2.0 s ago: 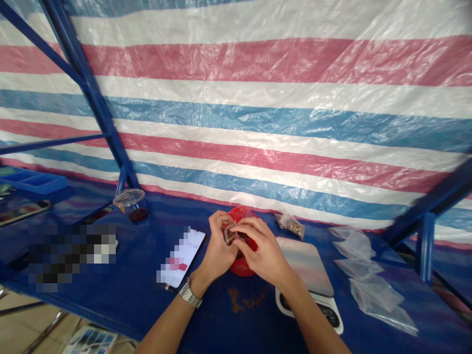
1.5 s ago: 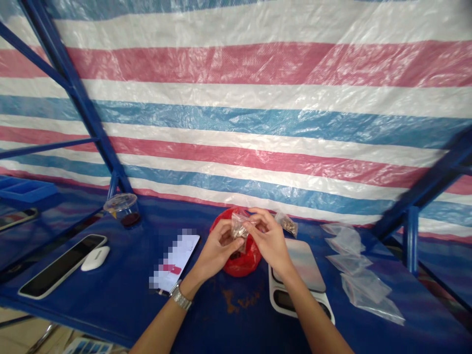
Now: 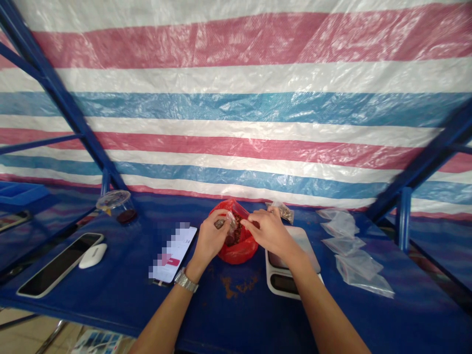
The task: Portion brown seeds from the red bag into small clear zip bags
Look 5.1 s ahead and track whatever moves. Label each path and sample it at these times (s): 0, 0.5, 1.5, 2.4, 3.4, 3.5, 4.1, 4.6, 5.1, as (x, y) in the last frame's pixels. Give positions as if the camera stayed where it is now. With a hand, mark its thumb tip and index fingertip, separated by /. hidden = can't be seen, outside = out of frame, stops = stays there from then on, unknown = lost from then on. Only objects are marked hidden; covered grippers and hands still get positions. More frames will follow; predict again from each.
small clear zip bag: (226, 224) (226, 225) (230, 225) (231, 224) (233, 228) (235, 228) (289, 250) stops
left hand: (230, 220)/(231, 216) (230, 220)/(229, 214) (228, 216)/(227, 215) (224, 216)/(226, 211) (226, 220)/(230, 216) (227, 221)/(229, 215) (217, 218)/(223, 212) stops
right hand: (242, 220)/(251, 231) (241, 219)/(250, 232) (246, 214)/(237, 214) (242, 213)/(238, 216) (240, 220)/(237, 216) (242, 217)/(239, 219) (291, 227)/(286, 224) (308, 205)/(301, 204) (298, 214)/(290, 215)

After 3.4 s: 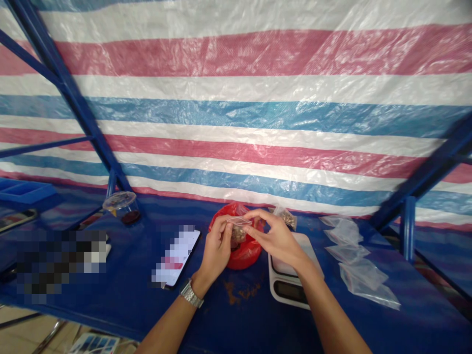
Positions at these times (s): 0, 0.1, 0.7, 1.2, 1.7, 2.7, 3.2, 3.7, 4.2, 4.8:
small clear zip bag: (237, 232) (240, 232) (293, 257) (293, 257) (293, 257) (238, 238) (213, 223) (219, 226) (219, 225) (221, 229)
small clear scoop cup: (234, 241) (234, 241) (234, 241) (234, 241) (234, 241) (235, 236) (235, 234) (234, 234) (238, 229) (224, 220)
left hand: (231, 224)/(235, 221) (232, 225)/(234, 219) (223, 222)/(228, 216) (221, 219)/(228, 217) (221, 219)/(228, 219) (252, 240)/(252, 226) (223, 221)/(218, 224) (219, 233)/(220, 229) (227, 224)/(223, 223) (232, 226)/(225, 222)
right hand: (245, 225)/(243, 221) (247, 222)/(244, 224) (296, 233)/(290, 230) (313, 212)/(305, 211) (303, 220)/(295, 221) (246, 224)/(244, 228) (235, 238)/(234, 239) (235, 232)/(239, 233) (239, 224)/(241, 228) (226, 225)/(221, 218)

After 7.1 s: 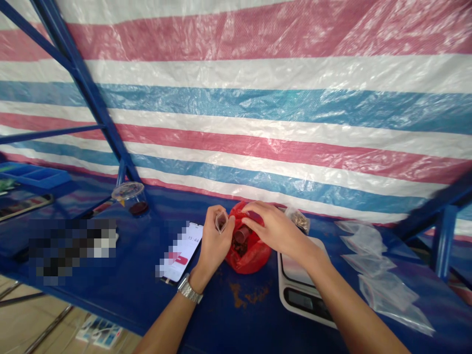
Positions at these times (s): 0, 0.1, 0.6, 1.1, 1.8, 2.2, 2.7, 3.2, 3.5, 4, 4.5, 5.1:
small clear zip bag: (221, 222) (223, 223) (289, 243) (310, 261) (310, 261) (309, 259) (264, 236) (253, 234) (254, 234) (250, 233) (247, 232) (242, 231)
left hand: (234, 216)/(227, 214) (238, 219)/(230, 215) (237, 223)/(233, 212) (237, 222)/(235, 214) (237, 221)/(237, 216) (238, 221)/(238, 217) (259, 235)/(259, 229) (249, 222)/(252, 217) (248, 222)/(252, 220) (244, 221)/(248, 219) (242, 220)/(243, 220) (232, 216)/(232, 217)
right hand: (245, 220)/(240, 216) (243, 221)/(236, 212) (289, 231)/(290, 231) (326, 227)/(319, 224) (326, 238)/(316, 238) (315, 241)/(309, 242) (267, 231)/(265, 234) (257, 211)/(256, 210) (252, 216)/(247, 207) (249, 216)/(245, 211) (247, 220)/(239, 208) (247, 218)/(243, 207)

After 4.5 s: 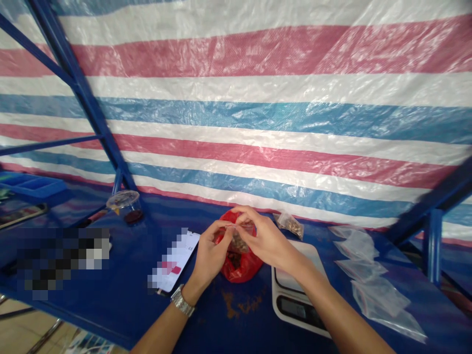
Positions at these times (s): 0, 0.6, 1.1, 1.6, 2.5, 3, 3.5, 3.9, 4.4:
small clear zip bag: (238, 240) (234, 239) (236, 230) (244, 238) (305, 228) stops
small clear zip bag: (342, 232) (342, 232) (342, 232) (342, 232) (342, 232) (342, 232) (342, 232) (345, 231) (318, 231)
red plastic bag of seeds: (240, 247) (240, 247) (240, 247) (240, 247) (239, 248) (241, 237) stops
left hand: (234, 228)/(235, 228) (224, 224)/(225, 225) (224, 222)/(224, 222) (234, 226)/(234, 225) (216, 225)/(220, 219) (208, 227)/(214, 218) (219, 227)/(222, 219) (223, 230)/(228, 225) (222, 231)/(229, 227)
right hand: (238, 228)/(230, 216) (239, 226)/(235, 215) (255, 234)/(254, 232) (260, 235)/(254, 224) (258, 258)/(249, 242) (269, 245)/(266, 253) (349, 234)/(339, 228) (337, 229)/(336, 223) unknown

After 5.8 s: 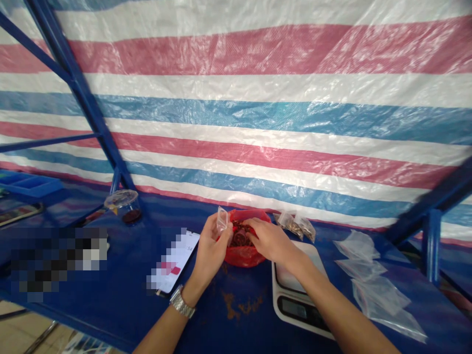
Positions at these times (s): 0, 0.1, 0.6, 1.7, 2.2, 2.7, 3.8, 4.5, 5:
small clear zip bag: (222, 220) (221, 222) (226, 225) (225, 230) (227, 227) (235, 235) (232, 237) (221, 233) (222, 233)
small clear scoop cup: (240, 237) (240, 237) (251, 230) (249, 236) (243, 235) (249, 226) (240, 230) (248, 233) (250, 228)
left hand: (230, 224)/(227, 216) (229, 225)/(225, 215) (230, 231)/(224, 215) (233, 228)/(231, 224) (235, 229)/(229, 219) (240, 239)/(238, 226) (247, 237)/(242, 228) (237, 227)/(231, 228) (236, 226)/(232, 230)
right hand: (247, 233)/(240, 227) (247, 236)/(238, 231) (255, 233)/(250, 230) (262, 240)/(246, 234) (250, 238)/(241, 234) (256, 230)/(248, 226) (260, 229)/(240, 231) (259, 233)/(246, 230) (259, 229)/(249, 223)

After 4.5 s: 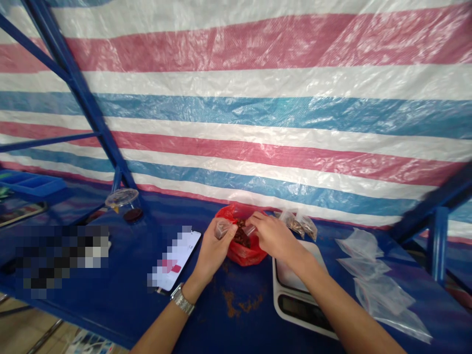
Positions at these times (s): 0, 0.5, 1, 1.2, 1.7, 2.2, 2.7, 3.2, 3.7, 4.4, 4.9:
small clear zip bag: (222, 229) (223, 230) (225, 239) (224, 239) (224, 229) (232, 233) (231, 234) (222, 228) (220, 231) (220, 232) (218, 237)
small clear scoop cup: (249, 229) (251, 225) (246, 231) (242, 233) (243, 231) (243, 217) (238, 226) (248, 222) (245, 227) (247, 233) (244, 232)
left hand: (238, 223)/(232, 225) (237, 222)/(233, 226) (234, 218)/(232, 228) (233, 218)/(231, 228) (235, 220)/(233, 223) (245, 238)/(239, 224) (247, 236)/(241, 225) (231, 229)/(230, 225) (229, 225)/(228, 224) (226, 224)/(226, 223) (224, 223)/(224, 221)
right hand: (261, 230)/(247, 227) (260, 226)/(251, 220) (257, 233)/(242, 228) (252, 234)/(241, 228) (247, 234)/(240, 230) (249, 220)/(243, 216) (250, 223)/(236, 223) (258, 225)/(247, 220) (250, 228)/(242, 224) (253, 234)/(245, 234) (247, 235)/(239, 234)

